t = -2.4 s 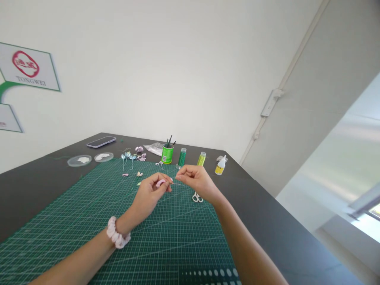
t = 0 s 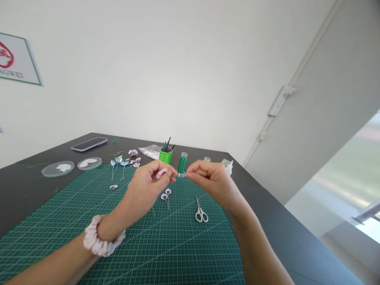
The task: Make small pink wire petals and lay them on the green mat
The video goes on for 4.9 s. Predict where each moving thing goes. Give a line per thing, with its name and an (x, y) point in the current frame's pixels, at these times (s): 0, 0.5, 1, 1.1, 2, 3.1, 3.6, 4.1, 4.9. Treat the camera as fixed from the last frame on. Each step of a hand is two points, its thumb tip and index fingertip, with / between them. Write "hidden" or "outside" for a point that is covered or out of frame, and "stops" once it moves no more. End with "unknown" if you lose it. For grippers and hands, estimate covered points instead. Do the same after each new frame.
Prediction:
pink petal on wire stem: (161, 173) (160, 176) (159, 171) (159, 168) (162, 169) (167, 177) (167, 174) (162, 166) (163, 170)
thin green thread: (185, 175) (183, 176) (180, 177) (179, 176) (183, 175) (179, 174) (180, 167) (177, 167) (183, 169)
left hand: (172, 172)/(170, 179) (172, 176)/(174, 180) (170, 170)/(170, 177) (169, 167)/(169, 174) (172, 168)/(174, 175) (181, 180)/(180, 187) (180, 176)/(181, 182) (175, 165)/(174, 173) (170, 168)/(170, 176)
right hand: (185, 173)/(189, 181) (183, 173)/(186, 180) (181, 177)/(183, 186) (182, 177)/(183, 186) (184, 175)/(183, 185) (178, 172)/(180, 179) (178, 162)/(182, 169) (176, 165)/(177, 171) (187, 168)/(184, 176)

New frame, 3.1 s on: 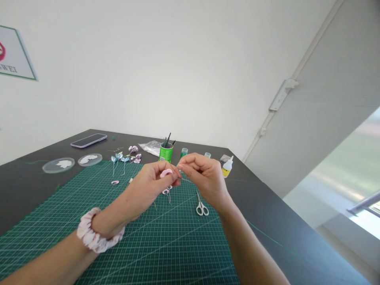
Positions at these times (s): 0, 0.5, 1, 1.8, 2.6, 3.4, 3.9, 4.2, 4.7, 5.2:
pink petal on wire stem: (167, 172) (166, 169) (162, 161) (163, 164) (161, 161) (163, 166) (166, 167) (159, 159) (158, 161) (166, 170)
thin green thread: (178, 168) (179, 162) (176, 162) (182, 163) (171, 165) (183, 162) (182, 164) (171, 168) (170, 169) (184, 163)
left hand: (180, 174)/(179, 181) (179, 170)/(180, 176) (174, 160)/(174, 167) (169, 163)/(170, 171) (166, 158)/(168, 167) (168, 163)/(170, 172) (173, 165)/(177, 174) (165, 156)/(169, 165) (163, 156)/(165, 165) (173, 167)/(174, 175)
right hand: (177, 166)/(179, 173) (177, 156)/(181, 163) (175, 160)/(176, 166) (186, 162)/(183, 171) (170, 164)/(173, 171) (187, 161)/(186, 170) (181, 159)/(185, 167) (173, 166)/(177, 173) (174, 171)/(172, 183) (187, 161)/(187, 169)

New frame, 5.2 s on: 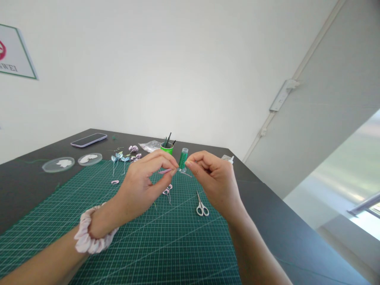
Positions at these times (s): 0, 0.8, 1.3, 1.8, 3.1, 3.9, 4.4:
pink petal on wire stem: (166, 171) (158, 160) (161, 166) (164, 170) (164, 171) (155, 163) (160, 168)
thin green thread: (184, 164) (168, 168) (179, 165) (181, 165) (179, 166) (165, 170) (178, 164)
left hand: (173, 168)/(174, 177) (164, 155)/(166, 163) (166, 162)/(170, 170) (171, 167)/(174, 176) (170, 168)/(173, 176) (161, 159)/(163, 167) (165, 164)/(168, 172)
right hand: (187, 162)/(187, 171) (170, 166)/(173, 176) (184, 166)/(181, 175) (181, 161)/(184, 170) (181, 164)/(181, 174) (164, 169)/(169, 179) (181, 165)/(179, 174)

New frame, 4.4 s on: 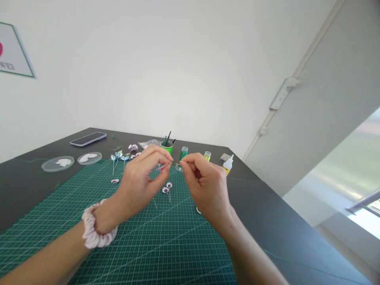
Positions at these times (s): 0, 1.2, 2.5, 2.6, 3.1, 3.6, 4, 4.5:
pink petal on wire stem: (162, 166) (158, 162) (158, 161) (157, 160) (164, 170) (162, 165) (159, 162) (164, 169)
thin green thread: (179, 162) (171, 167) (166, 169) (165, 170) (181, 164) (174, 167) (167, 170) (183, 164)
left hand: (167, 162)/(170, 169) (162, 155)/(165, 164) (163, 156)/(166, 165) (163, 156)/(165, 163) (169, 166)/(172, 174) (168, 162)/(172, 170) (163, 156)/(165, 164) (169, 166)/(172, 174)
right hand: (183, 163)/(181, 172) (173, 169)/(176, 180) (165, 169)/(171, 177) (164, 170)/(169, 181) (185, 164)/(185, 174) (174, 169)/(178, 175) (164, 172)/(171, 183) (185, 163)/(187, 173)

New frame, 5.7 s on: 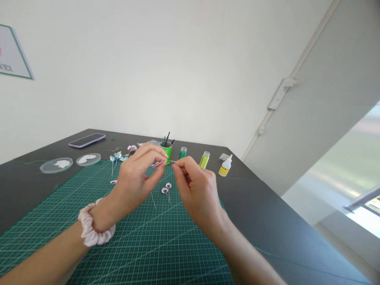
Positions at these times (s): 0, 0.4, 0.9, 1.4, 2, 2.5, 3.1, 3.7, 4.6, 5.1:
pink petal on wire stem: (159, 164) (164, 172) (156, 160) (157, 163) (162, 172) (158, 162) (164, 171) (157, 159) (165, 171) (157, 161)
thin green thread: (172, 165) (180, 166) (169, 165) (166, 170) (177, 165) (165, 171) (182, 162) (166, 168) (181, 165) (166, 168)
left hand: (163, 160)/(167, 167) (170, 170)/(173, 179) (162, 157)/(165, 165) (162, 159)/(165, 167) (171, 169)/(173, 177) (163, 156)/(165, 165) (172, 167)/(173, 176) (163, 155)/(165, 163) (171, 167)/(174, 176) (163, 157)/(166, 165)
right hand: (176, 166)/(176, 179) (180, 165)/(184, 174) (170, 166)/(174, 174) (170, 172)/(171, 183) (176, 163)/(181, 170) (163, 170)/(171, 183) (184, 161)/(186, 170) (166, 168)/(168, 177) (183, 164)/(184, 173) (165, 168)/(171, 178)

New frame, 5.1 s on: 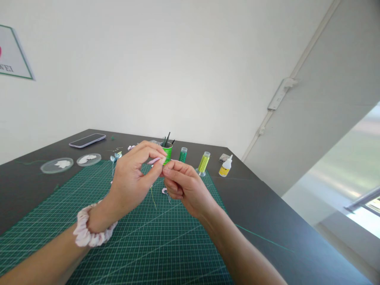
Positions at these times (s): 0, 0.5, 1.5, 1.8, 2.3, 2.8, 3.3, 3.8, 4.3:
pink petal on wire stem: (155, 161) (156, 163) (159, 162) (161, 166) (157, 162) (162, 170) (158, 165) (156, 159) (163, 167)
thin green thread: (164, 168) (169, 168) (174, 165) (176, 162) (164, 172) (178, 162) (174, 166) (164, 169) (181, 160)
left hand: (161, 157)/(164, 165) (161, 158)/(165, 167) (170, 163)/(171, 170) (172, 166)/(171, 176) (161, 156)/(163, 165) (168, 167)/(171, 174) (168, 164)/(169, 172) (163, 155)/(164, 164) (168, 164)/(171, 174)
right hand: (162, 168)/(168, 178) (173, 169)/(178, 186) (175, 164)/(173, 179) (175, 162)/(172, 174) (163, 176)/(169, 193) (182, 162)/(179, 175) (175, 167)/(174, 176) (164, 171)/(165, 189) (185, 160)/(182, 175)

